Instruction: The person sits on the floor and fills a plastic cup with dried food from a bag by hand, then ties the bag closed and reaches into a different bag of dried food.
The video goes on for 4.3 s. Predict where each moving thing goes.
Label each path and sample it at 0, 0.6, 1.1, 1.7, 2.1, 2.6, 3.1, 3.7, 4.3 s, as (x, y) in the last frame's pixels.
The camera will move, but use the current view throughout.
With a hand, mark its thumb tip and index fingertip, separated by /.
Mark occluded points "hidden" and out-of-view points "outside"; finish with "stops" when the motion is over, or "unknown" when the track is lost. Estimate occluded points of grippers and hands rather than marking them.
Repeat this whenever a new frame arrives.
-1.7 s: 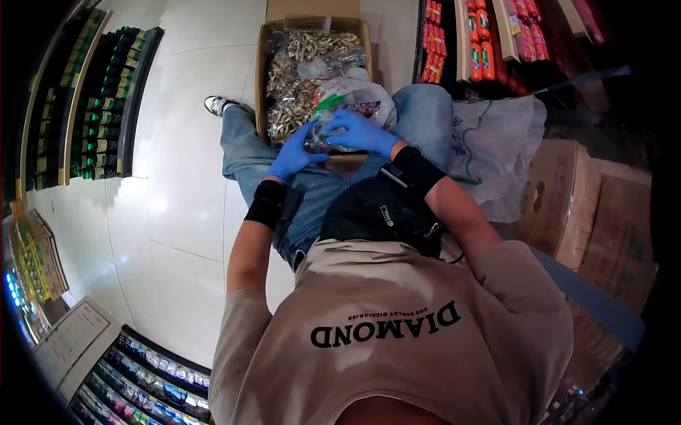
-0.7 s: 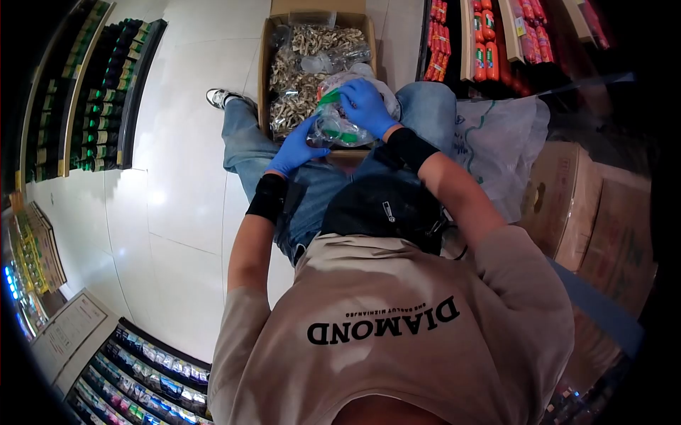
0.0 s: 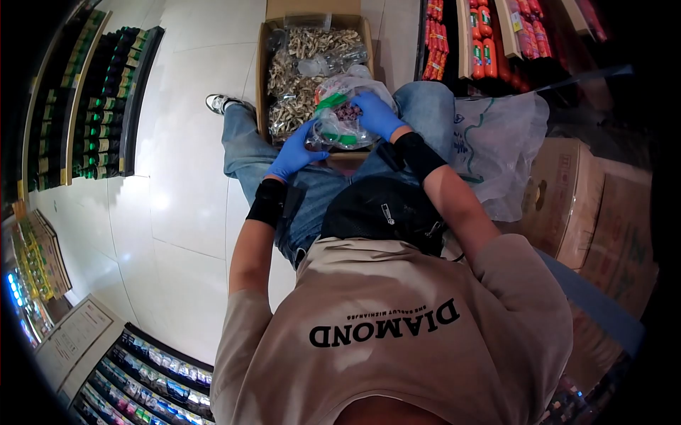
right hand: (358, 112)/(350, 103) (358, 110)/(355, 105) (335, 113)/(333, 108) (348, 111)/(343, 102) (346, 113)/(341, 97) (345, 115)/(339, 97) (342, 115)/(339, 96) (346, 113)/(344, 100) (326, 117)/(320, 111)

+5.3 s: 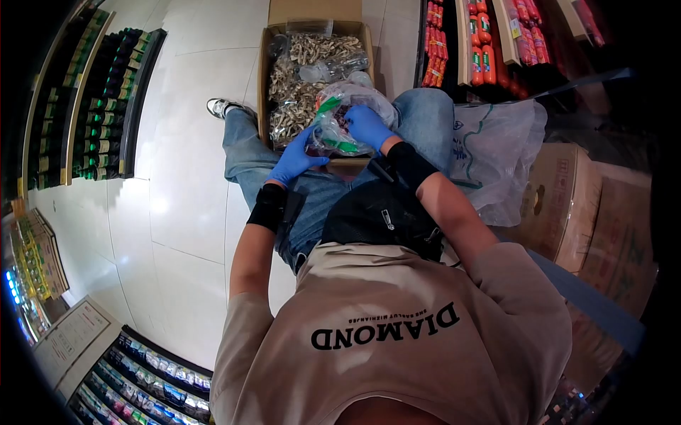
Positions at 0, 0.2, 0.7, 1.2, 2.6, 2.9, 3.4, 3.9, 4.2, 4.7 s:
right hand: (344, 121)/(347, 118) (347, 123)/(347, 120) (326, 131)/(325, 124) (341, 114)/(342, 109) (345, 120)/(347, 116) (330, 127)/(328, 119) (346, 115)/(344, 112) (343, 126)/(342, 118) (341, 122)/(344, 117) (327, 129)/(325, 126)

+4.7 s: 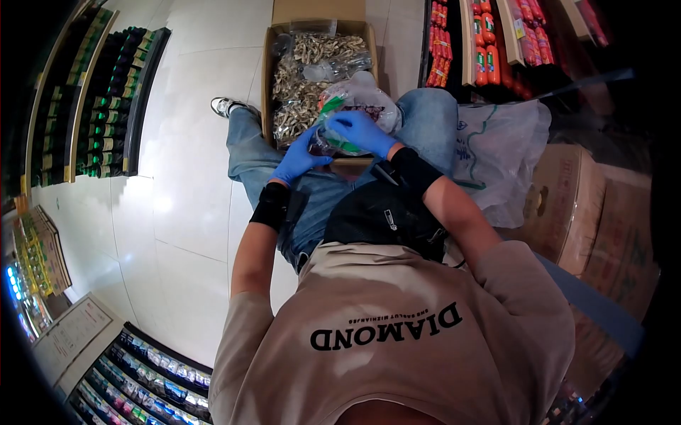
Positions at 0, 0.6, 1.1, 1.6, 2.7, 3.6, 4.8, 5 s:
right hand: (330, 129)/(329, 125) (348, 126)/(350, 121) (340, 112)/(344, 109) (344, 113)/(345, 115) (356, 116)/(352, 114) (331, 134)/(331, 127) (345, 120)/(338, 107) (345, 118)/(338, 107)

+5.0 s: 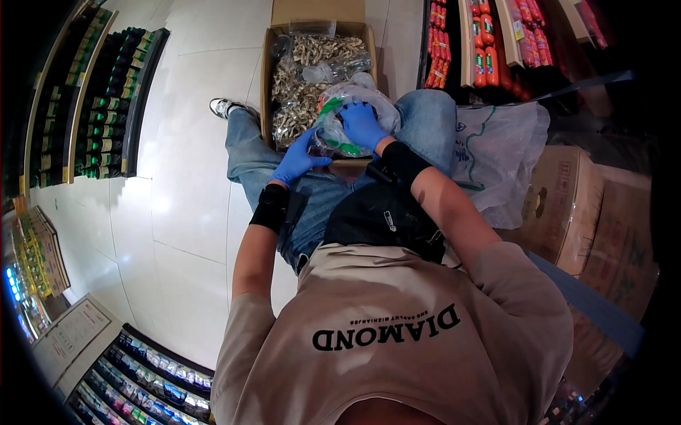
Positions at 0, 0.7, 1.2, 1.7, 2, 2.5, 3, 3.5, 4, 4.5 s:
right hand: (345, 119)/(337, 108) (344, 121)/(336, 110) (341, 125)/(333, 118) (342, 122)/(338, 116) (340, 115)/(336, 111) (343, 114)/(338, 108) (343, 112)/(342, 111) (328, 131)/(323, 126) (329, 118)/(326, 118) (349, 116)/(347, 104)

